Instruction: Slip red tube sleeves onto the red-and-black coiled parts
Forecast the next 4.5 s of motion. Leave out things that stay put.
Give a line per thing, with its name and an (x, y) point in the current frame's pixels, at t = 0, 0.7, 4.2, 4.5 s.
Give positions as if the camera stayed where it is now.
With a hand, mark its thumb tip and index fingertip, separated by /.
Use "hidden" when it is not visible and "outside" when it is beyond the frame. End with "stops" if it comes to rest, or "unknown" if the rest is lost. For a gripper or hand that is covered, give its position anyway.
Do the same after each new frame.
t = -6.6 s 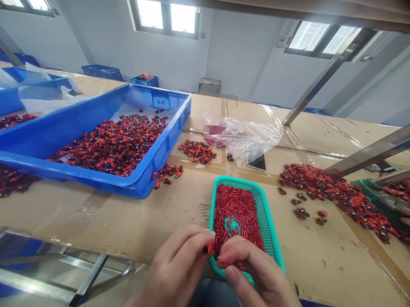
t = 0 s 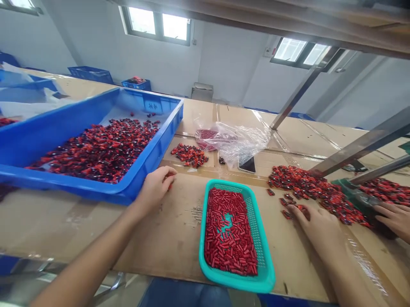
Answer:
red-and-black coiled part: hidden hidden (195, 248) (193, 261)
left hand: (179, 174)/(176, 175) (177, 208)/(173, 209) (191, 254)/(183, 244) (202, 269)/(191, 255)
right hand: (291, 201)/(296, 206) (221, 225)/(225, 233) (232, 230)/(231, 238) (229, 243)/(224, 249)

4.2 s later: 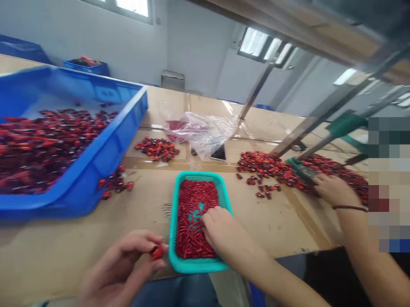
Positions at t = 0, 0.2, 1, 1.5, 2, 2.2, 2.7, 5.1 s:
red-and-black coiled part: (157, 252) (150, 270) (233, 211) (253, 198) hidden hidden hidden hidden
red-and-black coiled part: hidden hidden hidden hidden hidden (143, 245) (156, 270) hidden
left hand: (151, 260)/(143, 252) (161, 275)/(146, 264) unknown
right hand: (202, 221)/(202, 228) (196, 236)/(192, 243) outside (242, 195)/(248, 199) (206, 225)/(200, 216) (195, 221)/(195, 227) (202, 221)/(200, 227) unknown

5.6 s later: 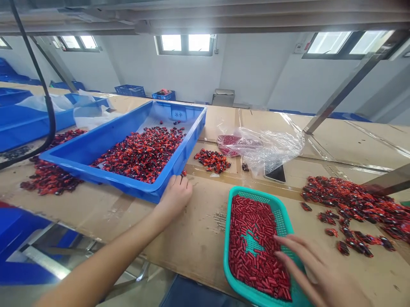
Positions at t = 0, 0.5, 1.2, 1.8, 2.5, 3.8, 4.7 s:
red-and-black coiled part: hidden hidden (220, 268) (225, 283) outside (333, 246) hidden
left hand: (195, 190)/(193, 186) (197, 208)/(200, 207) unknown
right hand: (290, 257)/(279, 243) (259, 246)/(252, 250) (229, 274)/(230, 275) (237, 294)/outside outside (311, 247)/(303, 231) (267, 276)/(259, 281)

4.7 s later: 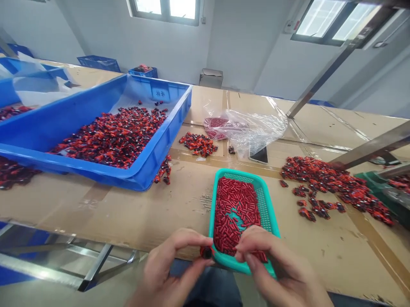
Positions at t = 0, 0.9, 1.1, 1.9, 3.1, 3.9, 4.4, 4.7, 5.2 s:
red-and-black coiled part: (206, 252) (230, 288) (238, 302) (305, 216) hidden hidden hidden hidden hidden
red-and-black coiled part: hidden hidden hidden hidden (216, 250) (233, 292) (256, 261) hidden hidden
right hand: (248, 249)/(240, 255) outside outside/(221, 306) unknown

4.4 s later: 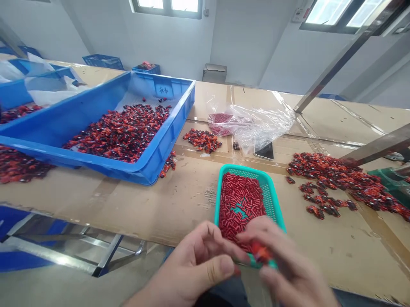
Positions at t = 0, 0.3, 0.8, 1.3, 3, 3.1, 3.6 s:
red-and-black coiled part: hidden hidden (182, 190) (201, 228) hidden hidden hidden
left hand: (225, 247)/(214, 247) (168, 184)/(172, 183) (178, 189)/(185, 187) (205, 231)/(206, 207) (180, 164)/(175, 163) (180, 164)/(178, 166) (201, 206)/(206, 203)

